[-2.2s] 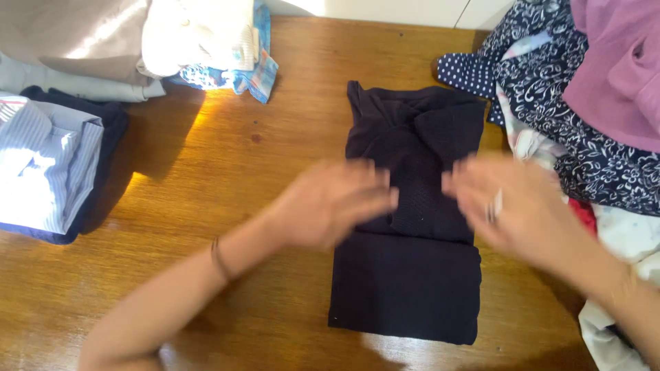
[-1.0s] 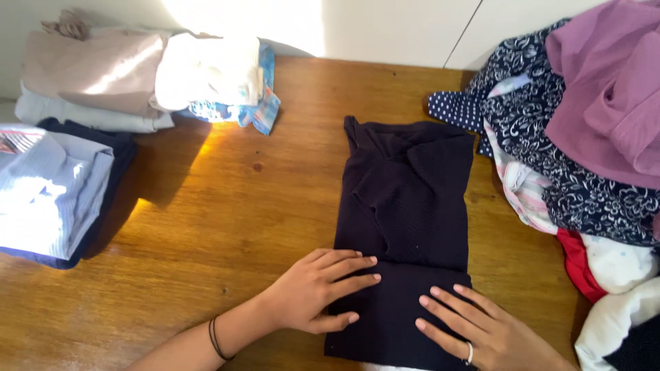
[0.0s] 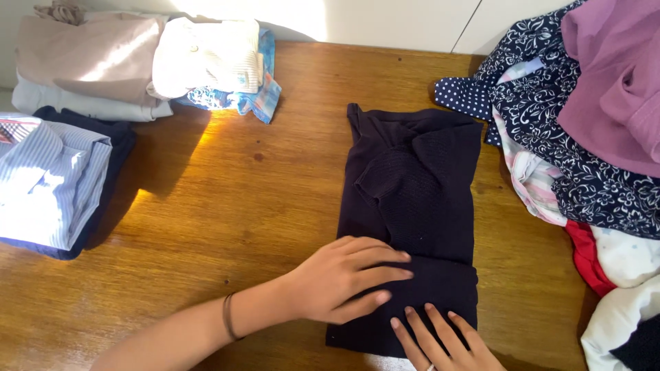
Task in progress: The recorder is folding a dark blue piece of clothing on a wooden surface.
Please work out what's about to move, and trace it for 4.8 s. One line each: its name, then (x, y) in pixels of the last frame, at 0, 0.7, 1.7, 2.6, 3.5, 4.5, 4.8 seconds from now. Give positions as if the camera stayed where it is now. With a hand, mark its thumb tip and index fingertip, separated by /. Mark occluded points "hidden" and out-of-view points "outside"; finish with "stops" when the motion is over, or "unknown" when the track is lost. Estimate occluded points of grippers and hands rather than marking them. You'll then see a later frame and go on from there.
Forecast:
dark navy garment: (408, 233) (408, 222) (418, 197) (417, 193) (417, 193) (424, 226) (426, 226)
left hand: (383, 296)/(405, 272) (390, 243)/(418, 249) (368, 217)/(371, 178) (364, 223)/(340, 170) (371, 255)/(392, 214) (369, 271)/(381, 240) (372, 261)/(387, 236)
right hand: (414, 332)/(399, 318) (448, 316)/(412, 283) (470, 219)/(470, 196) (467, 250)/(483, 214) (441, 266)/(460, 217) (462, 272)/(455, 241) (454, 296)/(460, 240)

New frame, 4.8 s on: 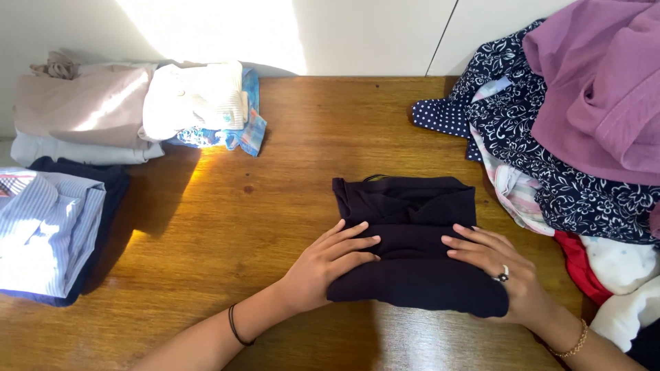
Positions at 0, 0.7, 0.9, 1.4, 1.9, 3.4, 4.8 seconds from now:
dark navy garment: (412, 247) (417, 250) (412, 237) (411, 219) (411, 216) (415, 298) (228, 181)
left hand: (364, 285)/(377, 259) (354, 264)/(356, 254) (350, 242)/(346, 205) (362, 246)/(352, 208) (367, 262)/(383, 230) (291, 275)/(342, 238) (196, 187)/(196, 176)
right hand: (449, 314)/(449, 257) (468, 286)/(476, 238) (474, 250)/(485, 218) (480, 244)/(476, 215) (444, 269)/(437, 236) (448, 306)/(450, 245) (445, 232)/(390, 228)

